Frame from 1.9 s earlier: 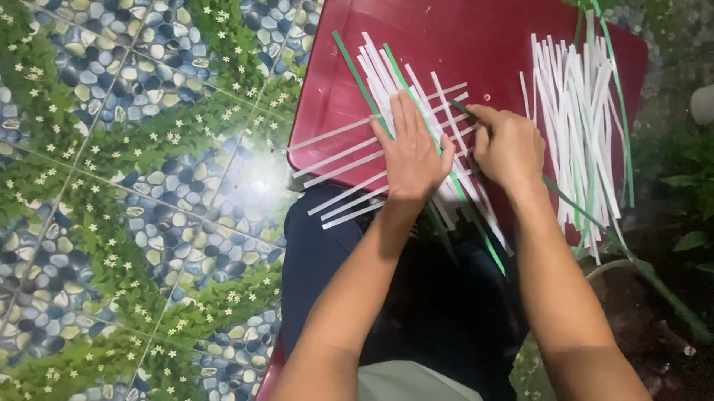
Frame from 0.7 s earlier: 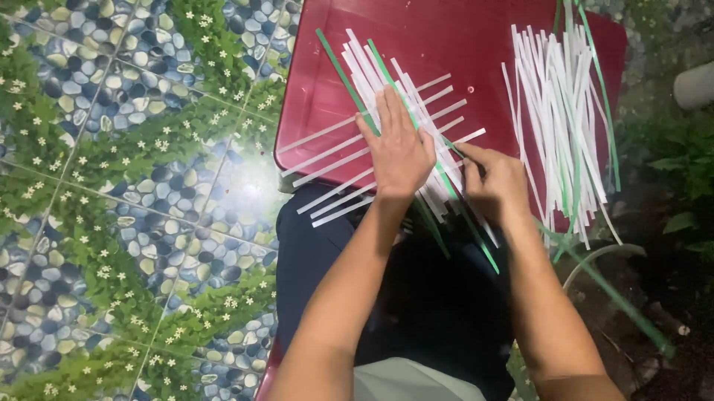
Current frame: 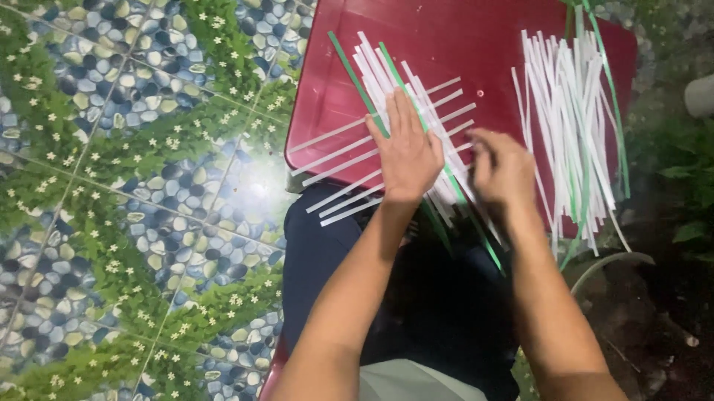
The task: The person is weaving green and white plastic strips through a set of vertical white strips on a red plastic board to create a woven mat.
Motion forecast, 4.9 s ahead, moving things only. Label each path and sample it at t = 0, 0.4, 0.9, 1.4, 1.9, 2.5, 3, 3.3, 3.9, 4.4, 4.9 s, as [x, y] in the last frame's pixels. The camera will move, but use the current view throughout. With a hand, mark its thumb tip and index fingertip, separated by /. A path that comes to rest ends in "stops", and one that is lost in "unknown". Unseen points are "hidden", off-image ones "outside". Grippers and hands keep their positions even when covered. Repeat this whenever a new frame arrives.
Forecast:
long green plastic strip: [554, 206] [544, 182] [555, 188] [564, 193] [605, 184] [608, 159] [611, 125] [610, 127] [578, 152] [473, 70] [470, 66]
partly woven green and white mat: [407, 148] [410, 149] [421, 146] [425, 141] stops
left hand: [429, 136]/[406, 95] [432, 137]/[415, 96] [443, 144]/[447, 100] [474, 144]/[482, 102] [468, 157]/[460, 111] [465, 157]/[460, 110] [465, 158]/[459, 109] [465, 158]/[459, 109] [463, 157]/[463, 112] stops
right hand: [478, 148]/[466, 134] [468, 113]/[461, 106] [475, 110]/[468, 102] [496, 117]/[488, 110] [497, 112]/[485, 103] [492, 96]/[479, 89] [499, 91]/[485, 86] [493, 94]/[479, 92] [469, 104]/[469, 93] [474, 83]/[472, 88] [479, 74]/[472, 79]

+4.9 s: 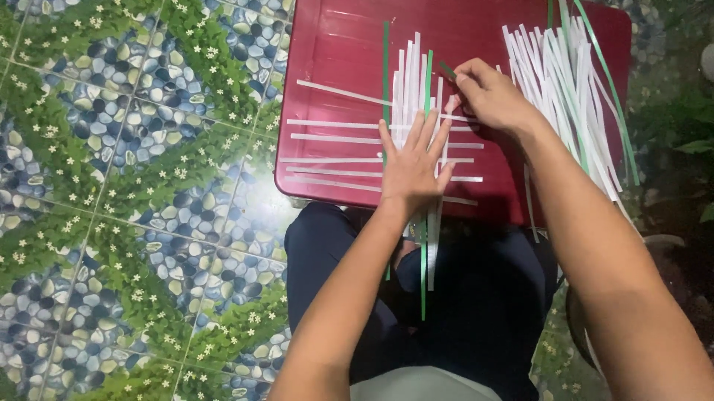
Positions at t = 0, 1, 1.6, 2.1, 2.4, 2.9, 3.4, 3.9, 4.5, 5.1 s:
long green plastic strip: [448, 71] hidden hidden hidden [585, 156] [585, 143] [570, 133] [567, 140] [566, 133] [570, 133]
right hand: [458, 78]/[452, 83] [455, 111]/[448, 92] [452, 115]/[455, 105] [483, 87]/[472, 86] [476, 103]/[466, 98] [463, 109]/[457, 108] [451, 102]/[452, 104] [455, 96]/[454, 104] [454, 98]/[452, 103] [451, 104]/[446, 106]

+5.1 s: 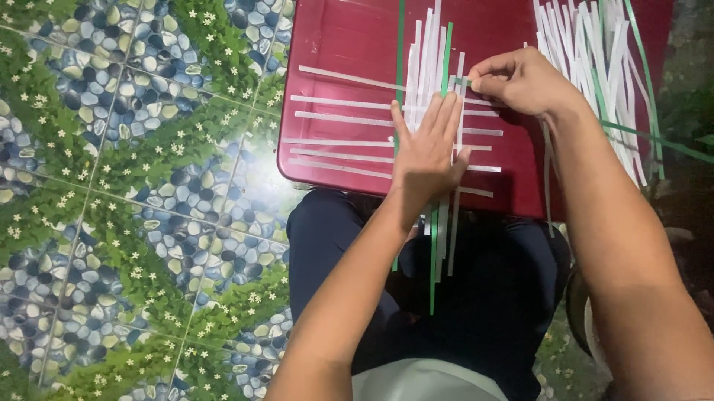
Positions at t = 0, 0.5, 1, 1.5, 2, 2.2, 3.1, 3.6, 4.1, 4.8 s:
long green plastic strip: [605, 124] [600, 124] [596, 117] [594, 104] [586, 89] [588, 93] [576, 84] [576, 86] hidden hidden
right hand: [472, 86]/[467, 88] [470, 87]/[463, 84] [469, 87]/[467, 75] [464, 67]/[463, 56] [440, 59]/[438, 22] [444, 35]/[441, 16] [444, 82]/[439, 54] [451, 73]/[439, 54] [448, 61]/[443, 54] [505, 82]/[504, 61]

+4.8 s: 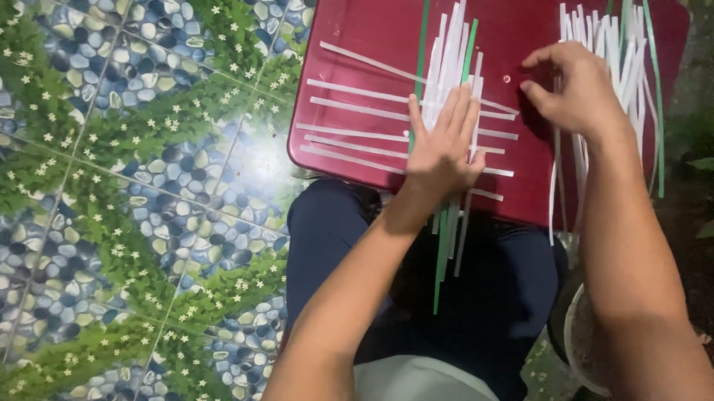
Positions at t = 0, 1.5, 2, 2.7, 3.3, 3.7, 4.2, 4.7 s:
single white plastic strip: hidden [574, 139] [579, 124] [658, 161] [568, 239] [532, 263] [566, 316] [545, 322]
pair of white plastic strips: [556, 156] [569, 138] [559, 139] [549, 135] stops
left hand: [482, 148]/[477, 96] [485, 151]/[480, 95] [487, 148]/[480, 94] [486, 148]/[479, 93] [481, 156]/[473, 99] [483, 155]/[475, 100] [474, 132]/[470, 81] [426, 148]/[425, 104]
right hand: [525, 86]/[527, 64] [562, 85]/[560, 91] [554, 78]/[544, 73] [648, 78]/[646, 63] [559, 187]/[556, 179] [511, 218]/[516, 208] [549, 275]/[552, 264] [526, 286]/[527, 277]

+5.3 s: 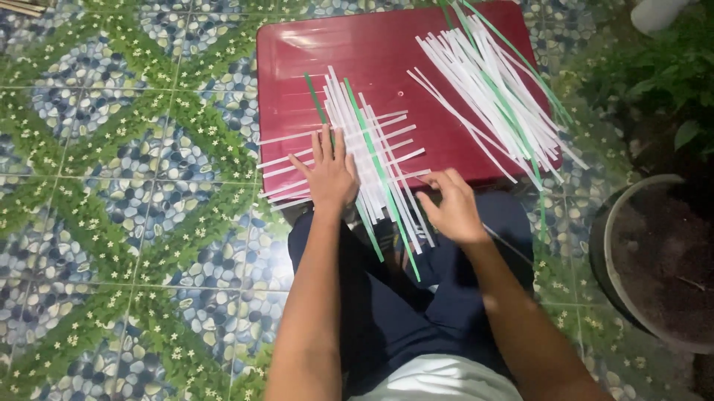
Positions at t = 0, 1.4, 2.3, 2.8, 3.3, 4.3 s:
single white plastic strip: [477, 222] [445, 166] [428, 121] [419, 122] [421, 116] [447, 103]
left hand: [350, 155]/[339, 130] [346, 154]/[338, 127] [344, 155]/[328, 129] [345, 156]/[327, 135] [343, 155]/[329, 129] [369, 133]/[361, 113]
right hand: [421, 195]/[424, 180] [396, 176]/[386, 153] [380, 158]/[365, 113] [381, 157]/[366, 122] [379, 157]/[364, 121] [397, 100]/[390, 97]

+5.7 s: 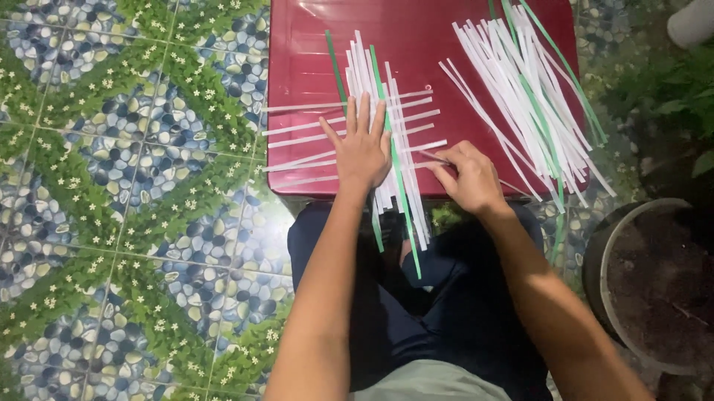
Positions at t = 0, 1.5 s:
single white plastic strip: [491, 178] [546, 98]
right hand: [435, 167]/[437, 159] [511, 60]/[524, 34]

